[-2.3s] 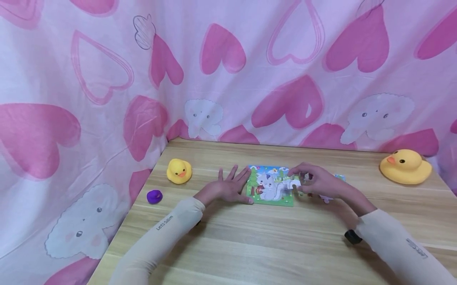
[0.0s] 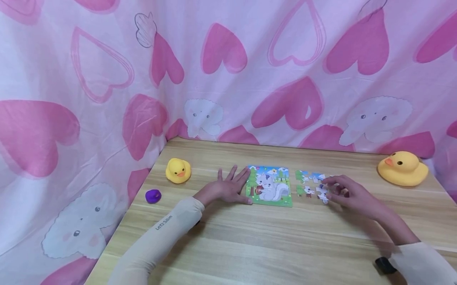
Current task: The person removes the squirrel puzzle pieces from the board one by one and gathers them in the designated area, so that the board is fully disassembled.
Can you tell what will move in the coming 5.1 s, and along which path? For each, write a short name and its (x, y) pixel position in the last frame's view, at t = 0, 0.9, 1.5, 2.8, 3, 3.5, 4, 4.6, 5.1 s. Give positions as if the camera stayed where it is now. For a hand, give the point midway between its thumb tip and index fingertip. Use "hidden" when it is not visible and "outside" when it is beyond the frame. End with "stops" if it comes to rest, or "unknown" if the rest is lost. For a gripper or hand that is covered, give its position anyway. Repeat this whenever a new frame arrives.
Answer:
right hand: (328, 191) (274, 195) (261, 196) (258, 193) stops

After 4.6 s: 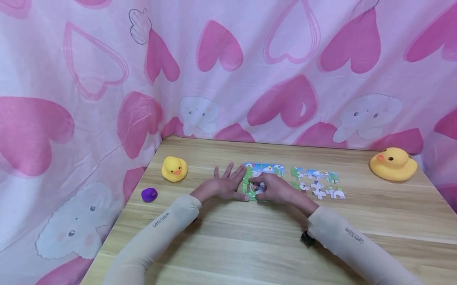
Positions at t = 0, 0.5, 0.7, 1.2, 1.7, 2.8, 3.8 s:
green puzzle piece with tree stump: (253, 188) (253, 188) (253, 188) (276, 191) (300, 202) (302, 208) (302, 208)
right hand: (253, 189) (256, 189) (257, 190) (278, 191) (304, 202) (296, 202) (264, 193)

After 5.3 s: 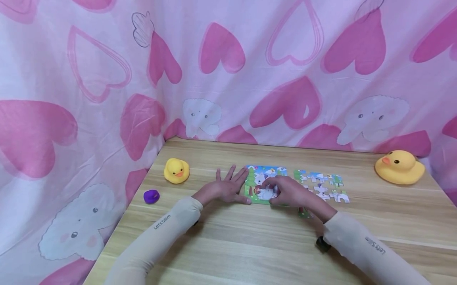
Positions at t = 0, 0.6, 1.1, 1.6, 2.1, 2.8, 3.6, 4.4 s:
puzzle piece with white squirrel body: (267, 194) (272, 197) (300, 203) (324, 209) (326, 213) hidden hidden hidden
right hand: (267, 197) (273, 200) (301, 205) (326, 213) (328, 218) (309, 204) (283, 197) (281, 193)

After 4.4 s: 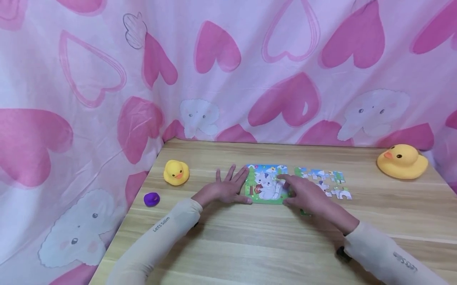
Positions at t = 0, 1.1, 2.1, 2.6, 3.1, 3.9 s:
green corner puzzle piece with tail base: (283, 192) (283, 192) (319, 199) (345, 207) (352, 212) (353, 213)
right hand: (281, 192) (280, 193) (321, 200) (348, 208) (353, 214) (352, 215)

